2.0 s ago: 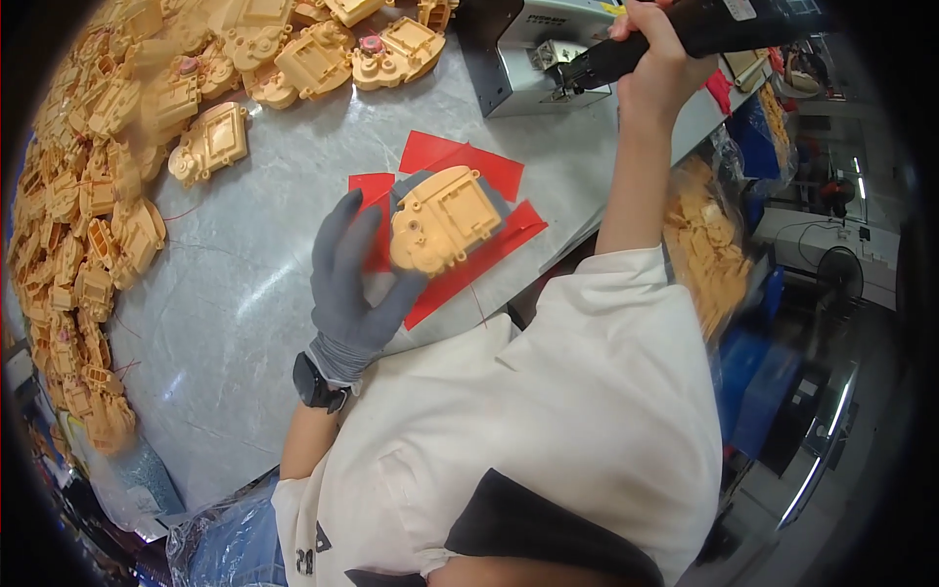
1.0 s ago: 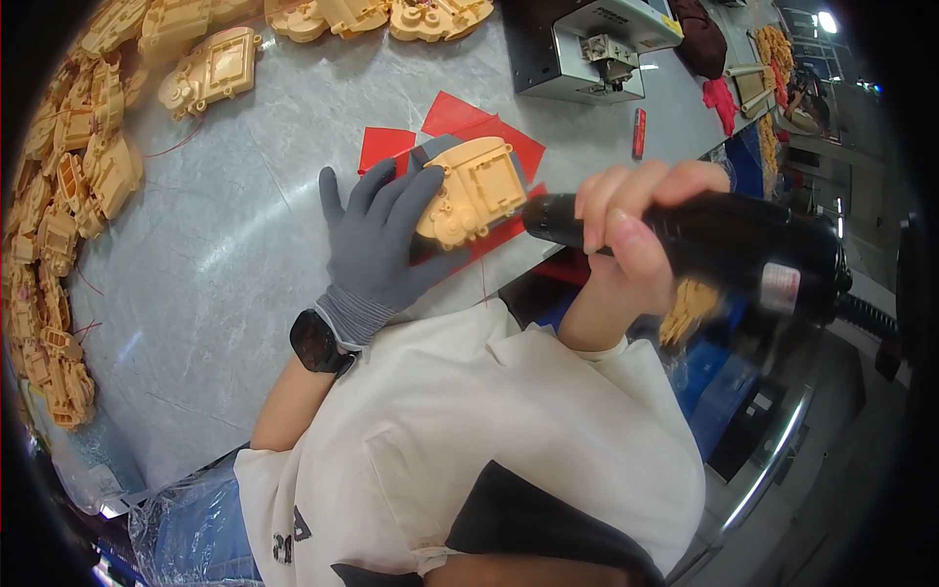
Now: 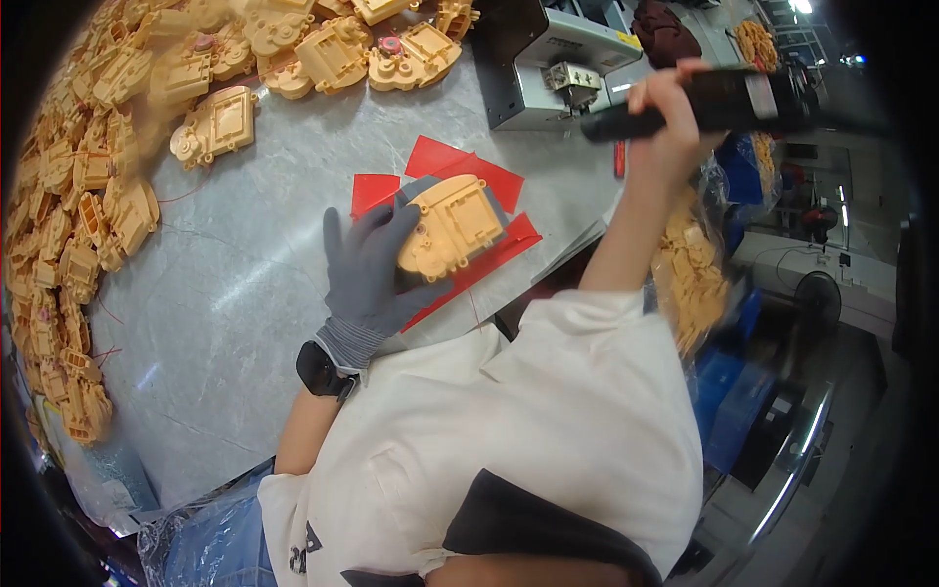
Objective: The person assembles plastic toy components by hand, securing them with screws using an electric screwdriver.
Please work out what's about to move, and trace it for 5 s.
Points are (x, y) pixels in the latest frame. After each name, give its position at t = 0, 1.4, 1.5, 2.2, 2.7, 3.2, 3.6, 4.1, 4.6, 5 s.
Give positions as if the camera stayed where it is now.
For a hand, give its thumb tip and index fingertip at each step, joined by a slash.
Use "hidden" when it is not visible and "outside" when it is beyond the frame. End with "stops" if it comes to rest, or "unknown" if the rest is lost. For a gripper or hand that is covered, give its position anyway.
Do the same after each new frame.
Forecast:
black electric screwdriver: (704, 103) (571, 306) (565, 306) (539, 327) (520, 311) (485, 324) (486, 333) (507, 306) (642, 251) (703, 223)
yellow plastic toy housing: (449, 226) (448, 224) (449, 224) (451, 228) (453, 222) (451, 226) (452, 226) (422, 234) (429, 233) (434, 232)
left hand: (439, 285)/(415, 206) (444, 280)/(420, 205) (446, 279)/(422, 204) (446, 283)/(424, 203) (449, 272)/(428, 197) (449, 277)/(429, 201) (454, 271)/(427, 197) (443, 281)/(410, 191) (448, 310)/(384, 188) (453, 351)/(366, 215)
right hand: (661, 88)/(685, 69) (473, 312)/(498, 241) (481, 310)/(502, 224) (486, 326)/(515, 266) (510, 328)/(548, 253) (480, 340)/(505, 269) (472, 345)/(506, 283) (493, 318)/(513, 205) (543, 232)/(574, 158) (502, 265)/(518, 192)

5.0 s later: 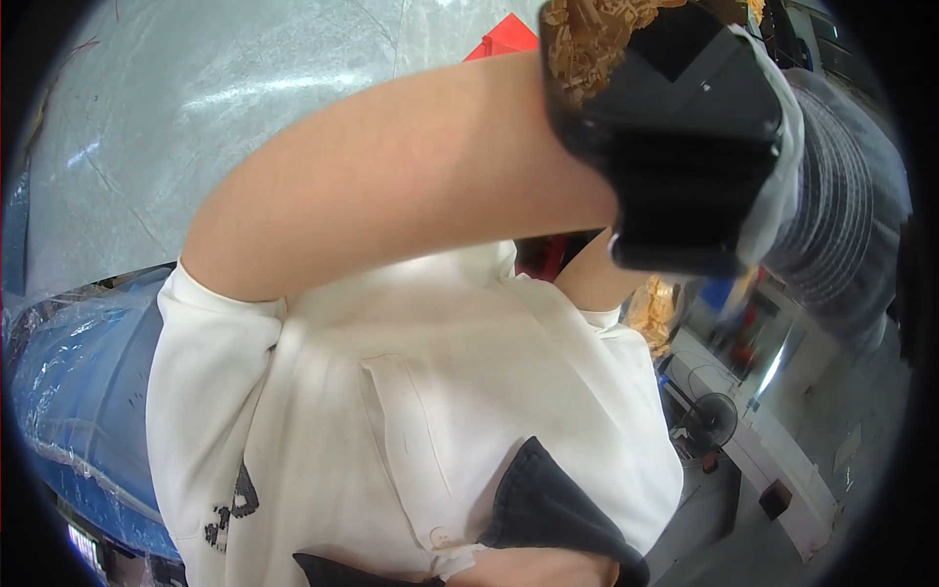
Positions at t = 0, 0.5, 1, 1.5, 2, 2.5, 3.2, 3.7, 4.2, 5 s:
black electric screwdriver: (778, 254) (787, 270) (797, 232) (798, 153) (780, 93) (772, 153) (719, 225) (715, 263) (708, 238) (707, 249)
yellow plastic toy housing: outside outside outside outside outside outside outside outside outside (576, 117)
left hand: (726, 180)/(743, 37) (536, 152)/(569, 52) (535, 159)/(551, 58) (536, 158)/(552, 59) (534, 159)/(547, 68) (540, 172)/(551, 66) unknown
right hand: (637, 173)/(686, 130) (802, 254)/(824, 251) (781, 202)/(812, 190) (748, 107)/(792, 94) (717, 60)/(753, 44) (684, 83)/(742, 70) (732, 220)/(744, 205) (725, 243)/(737, 234) (707, 203)/(721, 204) (709, 217)/(721, 217)

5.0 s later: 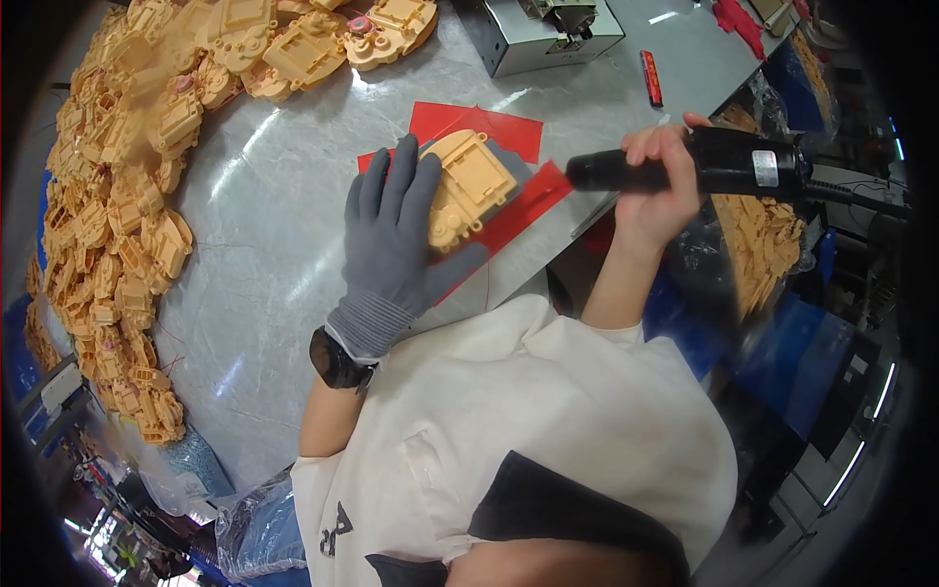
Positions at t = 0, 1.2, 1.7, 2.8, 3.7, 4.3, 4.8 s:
black electric screwdriver: (697, 164) (733, 73) outside (513, 161) (496, 167) (543, 120) (474, 85)
left hand: (468, 248)/(431, 157) (462, 251)/(410, 183) (455, 252)/(395, 187) (433, 267)/(413, 236) (425, 259)/(408, 237) (453, 263)/(401, 207) (450, 260)/(404, 208)
right hand: (667, 131)/(687, 109) (662, 35)/outside outside (529, 189)/(491, 80) (504, 196)/(465, 88) (483, 117)/(498, 5) (402, 123)/(419, 25)

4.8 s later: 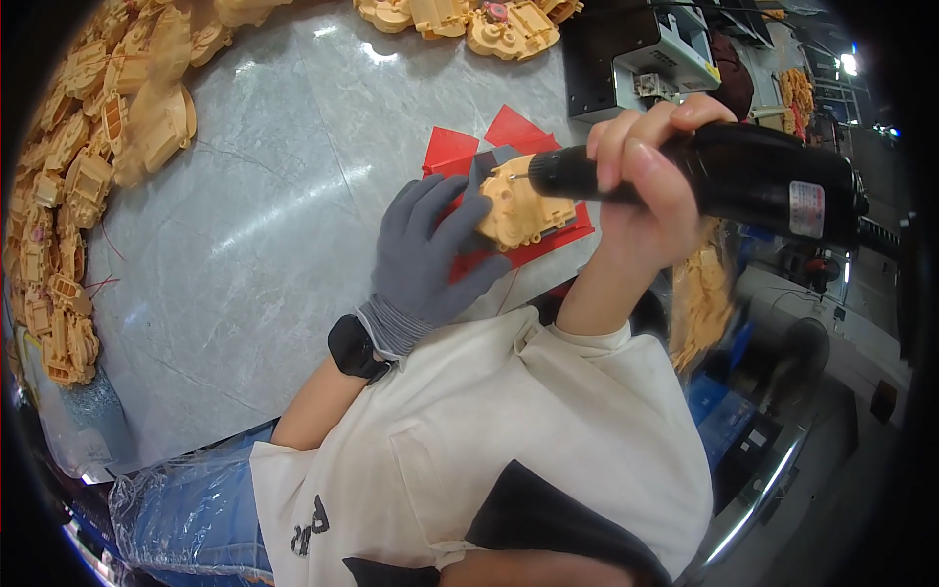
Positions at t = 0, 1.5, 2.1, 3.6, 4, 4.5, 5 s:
black electric screwdriver: (712, 173) (771, 236) (736, 272) (794, 163) (746, 240) (693, 288) (673, 311)
left hand: (492, 260)/(485, 196) (488, 249)/(473, 185) (491, 260)/(501, 208) unknown
right hand: (639, 153)/(689, 105) (744, 224)/(772, 193) (699, 256)/(747, 214) (780, 131)/(800, 117) (726, 235)/(761, 193) (610, 296)/(673, 253) (568, 300)/(631, 267)

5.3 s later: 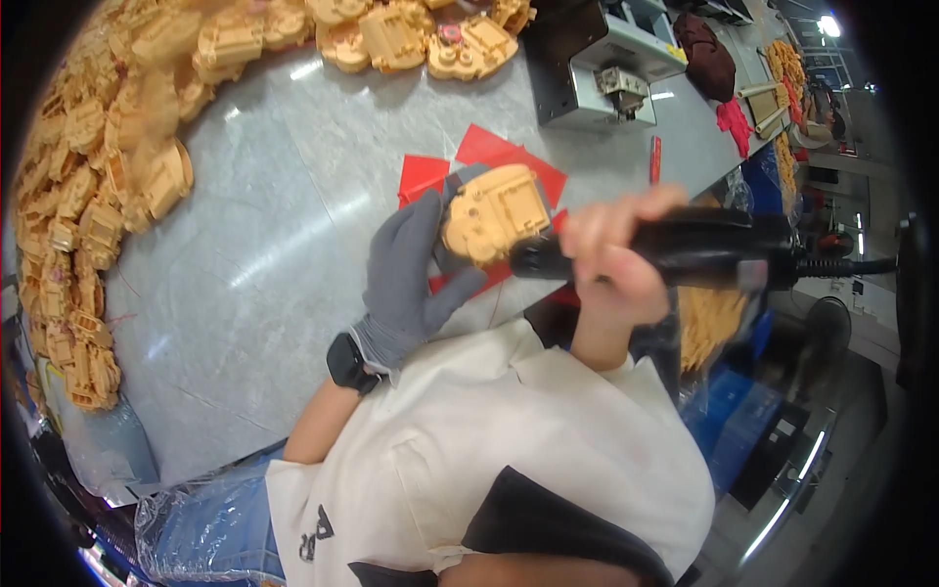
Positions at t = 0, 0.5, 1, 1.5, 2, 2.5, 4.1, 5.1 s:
black electric screwdriver: (668, 249) (692, 272) (672, 261) (693, 270) (692, 273) (795, 183) (796, 172) (717, 247)
yellow plastic toy housing: (494, 214) (215, 394) hidden hidden hidden hidden hidden hidden
yellow plastic toy housing: hidden hidden hidden (88, 207) (502, 215) (535, 219) (488, 212) (503, 215)
left hand: (472, 270)/(443, 197) (155, 393)/(138, 307) (145, 202)/(99, 210) (114, 208)/(80, 200) (472, 219)/(460, 173) (538, 257)/(527, 144) (481, 267)/(473, 204) (489, 269)/(475, 198)
right hand: (620, 266)/(655, 209) (702, 270)/(714, 227) (677, 260)/(690, 210) (675, 260)/(692, 229) (679, 261)/(696, 230) (769, 138)/(789, 128) (784, 135)/(804, 127) (674, 273)/(715, 203)

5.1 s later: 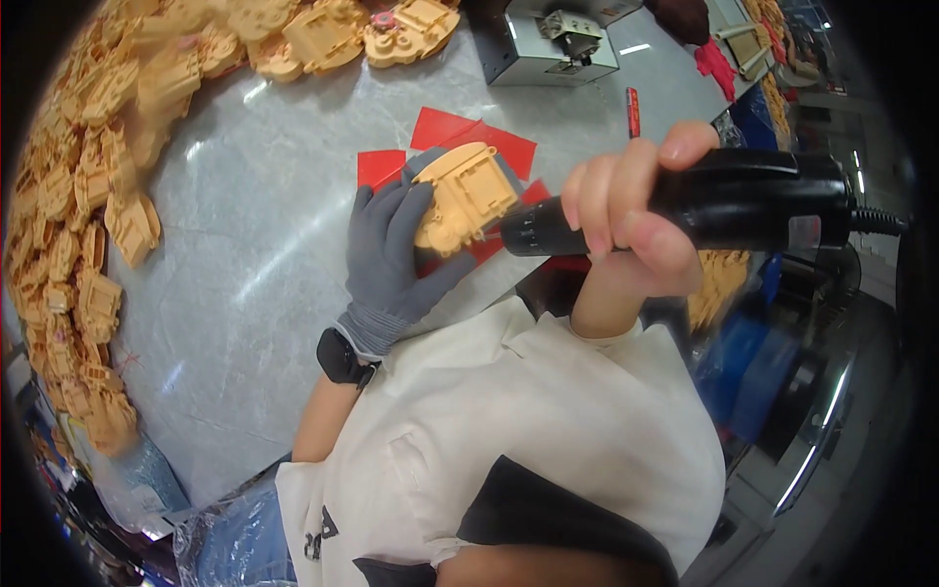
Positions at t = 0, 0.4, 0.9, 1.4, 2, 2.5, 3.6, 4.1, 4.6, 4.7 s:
black electric screwdriver: (690, 203) (641, 221) (619, 202) (632, 214) (625, 227) (578, 280) (622, 237) (626, 261) (620, 267) (619, 265)
right hand: (642, 238)/(677, 148) (572, 249)/(606, 166) (553, 225)/(575, 142) (596, 227)/(626, 135) (559, 241)/(596, 155) (474, 278)/(503, 227) (587, 250)/(622, 177) (596, 278)/(647, 201) (582, 285)/(615, 211) (575, 277)/(613, 207)

